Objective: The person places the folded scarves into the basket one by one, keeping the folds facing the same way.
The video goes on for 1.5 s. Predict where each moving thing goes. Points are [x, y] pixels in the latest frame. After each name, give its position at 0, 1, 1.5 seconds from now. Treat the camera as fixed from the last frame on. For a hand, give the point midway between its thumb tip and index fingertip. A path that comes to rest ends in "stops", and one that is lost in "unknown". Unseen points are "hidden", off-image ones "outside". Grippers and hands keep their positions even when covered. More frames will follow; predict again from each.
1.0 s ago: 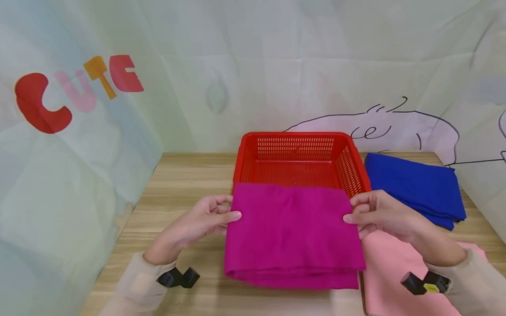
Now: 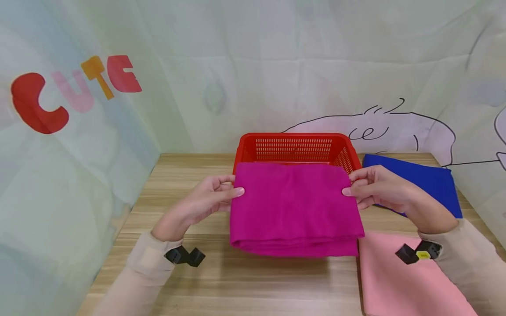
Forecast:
magenta folded scarf: [296, 208] [299, 188] [300, 176]
left hand: [234, 187] [236, 164] [236, 154]
right hand: [337, 190] [338, 172] [340, 161]

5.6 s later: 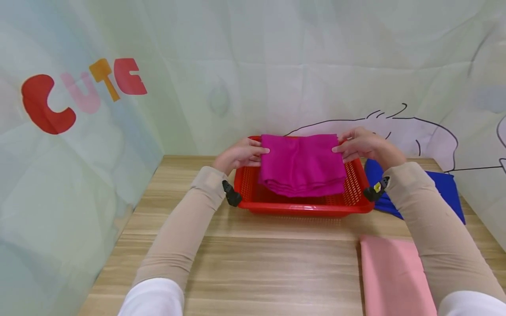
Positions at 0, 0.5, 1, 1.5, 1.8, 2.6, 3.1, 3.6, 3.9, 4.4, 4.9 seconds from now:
magenta folded scarf: [302, 164] [302, 166] [303, 169] [305, 170] [306, 171] [305, 173] [305, 175] [305, 177] stops
left hand: [258, 147] [257, 150] [260, 151] [262, 152] [263, 152] [265, 156] [264, 157] [266, 160] stops
right hand: [324, 148] [323, 150] [323, 152] [323, 153] [324, 154] [322, 157] [322, 159] [321, 161] [320, 162] [318, 164] [319, 166]

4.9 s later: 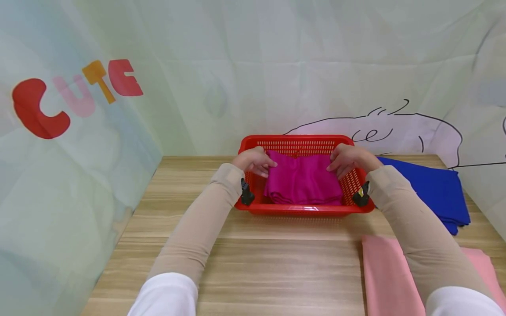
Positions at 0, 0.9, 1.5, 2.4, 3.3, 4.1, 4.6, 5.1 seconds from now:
left hand: [264, 162] [264, 158] [267, 158] [266, 156] [252, 149] [239, 145] [232, 147] [231, 150]
right hand: [319, 166] [319, 166] [318, 157] [327, 153] [333, 161] [345, 184] [345, 205] [349, 219]

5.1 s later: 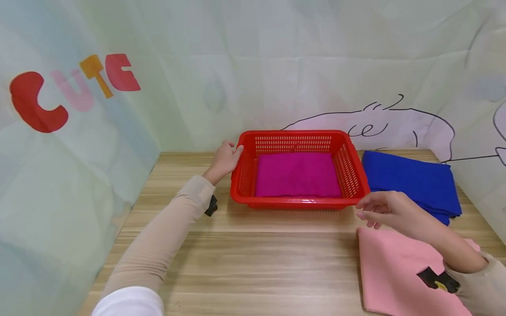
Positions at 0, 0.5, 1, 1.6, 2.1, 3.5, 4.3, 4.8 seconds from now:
light pink folded scarf: [417, 271] [417, 271] [417, 271] [417, 271] [417, 271] [417, 271] [425, 265] [423, 266]
right hand: [345, 211] [342, 231] [345, 247] [349, 257] [350, 262] [350, 260] [355, 259] [357, 260]

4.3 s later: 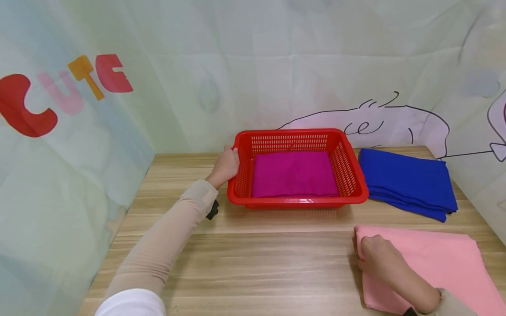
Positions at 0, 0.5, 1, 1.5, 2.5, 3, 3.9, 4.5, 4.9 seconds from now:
light pink folded scarf: [425, 269] [426, 269] [425, 269] [423, 269] [414, 270] [413, 269] [411, 269] [402, 270] [397, 269]
right hand: [353, 258] [355, 258] [354, 257] [352, 257] [345, 259] [345, 260] [346, 260] [337, 261] [332, 260]

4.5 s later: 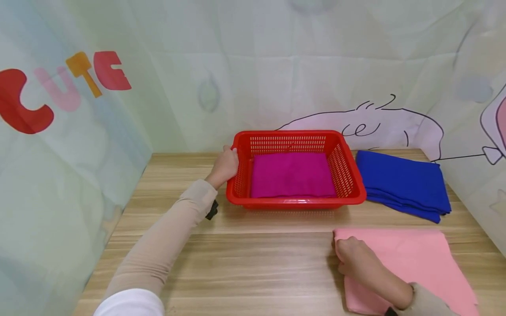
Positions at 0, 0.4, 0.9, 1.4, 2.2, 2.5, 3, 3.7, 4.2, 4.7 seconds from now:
light pink folded scarf: [400, 269] [395, 268] [392, 268] [391, 267] [387, 266] [383, 266] [379, 265] [373, 265] [370, 264] [364, 263]
right hand: [335, 261] [330, 260] [326, 259] [324, 258] [320, 257] [317, 258] [313, 258] [307, 258] [303, 258] [299, 258]

